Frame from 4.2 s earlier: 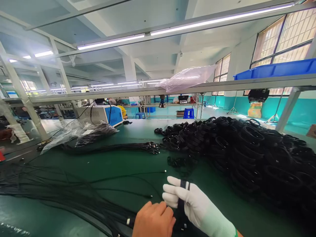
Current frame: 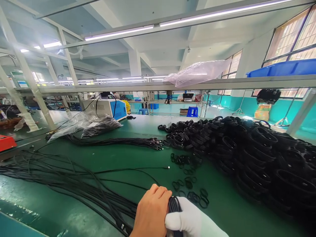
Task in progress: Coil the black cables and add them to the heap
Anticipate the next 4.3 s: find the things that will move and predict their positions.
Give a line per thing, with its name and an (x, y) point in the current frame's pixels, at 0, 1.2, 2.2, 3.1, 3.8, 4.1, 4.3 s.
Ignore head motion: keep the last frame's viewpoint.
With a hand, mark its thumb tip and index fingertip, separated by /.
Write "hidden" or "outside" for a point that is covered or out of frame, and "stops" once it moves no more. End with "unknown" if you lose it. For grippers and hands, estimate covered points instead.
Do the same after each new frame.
black cable: (175, 212) (194, 183) (188, 192) (177, 200) (187, 196) (180, 200) (181, 206)
left hand: (163, 205)/(174, 199) (173, 174)/(171, 176) (171, 205)/(170, 203) (178, 222)/(179, 195) (171, 184)/(174, 183) (170, 194)/(184, 190) (168, 193)/(182, 191)
right hand: (164, 227)/(169, 221) (187, 179)/(183, 174) (189, 205)/(178, 195) (166, 205)/(164, 186) (186, 212)/(174, 188) (178, 208)/(171, 207) (179, 193)/(170, 201)

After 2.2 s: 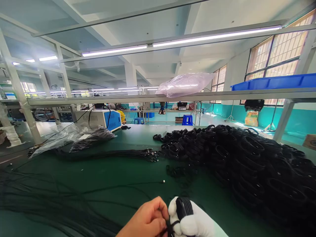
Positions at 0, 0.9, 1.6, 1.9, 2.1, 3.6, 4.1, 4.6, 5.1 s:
black cable: (183, 211) (172, 220) (182, 216) (176, 221) (177, 228) (166, 220) (170, 213) (166, 215) (167, 214)
left hand: (165, 228)/(164, 225) outside/(175, 214) (166, 202)/(169, 200) (164, 215)/(179, 208) (163, 213)/(178, 209) (155, 211)/(167, 205) (161, 222)/(166, 194) (157, 212)/(164, 200) (158, 204)/(165, 198)
right hand: (184, 227)/(173, 216) (160, 228)/(158, 205) (182, 236)/(169, 207) (174, 231)/(167, 230) (174, 212)/(165, 223) (165, 236)/(158, 209) (175, 212)/(163, 201) (168, 229)/(160, 208) (169, 222)/(159, 203)

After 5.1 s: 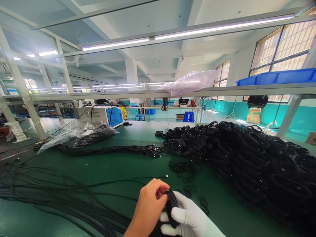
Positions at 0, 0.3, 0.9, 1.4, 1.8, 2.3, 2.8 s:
black cable: (172, 207) (175, 211) (180, 200) hidden hidden hidden hidden
black cable: hidden hidden hidden hidden (116, 186) (116, 186) (137, 171)
left hand: (163, 198)/(170, 192) (164, 206)/(171, 188) (155, 186)/(159, 183) (164, 197)/(165, 196) (144, 188)/(148, 188) (115, 224)/(119, 222) (130, 168)/(130, 169)
right hand: (175, 215)/(163, 197) (181, 203)/(163, 208) (179, 211)/(174, 184) (189, 140)/(184, 144) (182, 185)/(177, 184) (181, 191)/(177, 189) (195, 178)/(172, 186)

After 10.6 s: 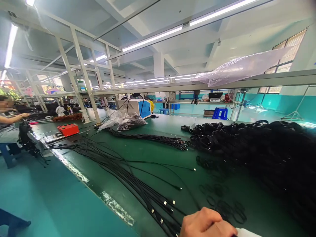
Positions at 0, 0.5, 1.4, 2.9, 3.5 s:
black cable: hidden (217, 217) (211, 210) (213, 200) (208, 208)

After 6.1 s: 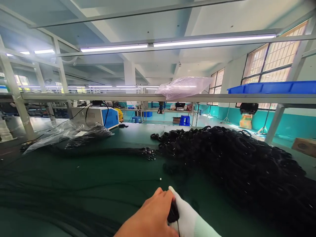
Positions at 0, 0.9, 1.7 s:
left hand: outside/(175, 210) (165, 206)/(179, 199) (160, 198)/(169, 196)
right hand: (160, 232)/(158, 200) (172, 232)/(170, 224) (174, 197)/(159, 203)

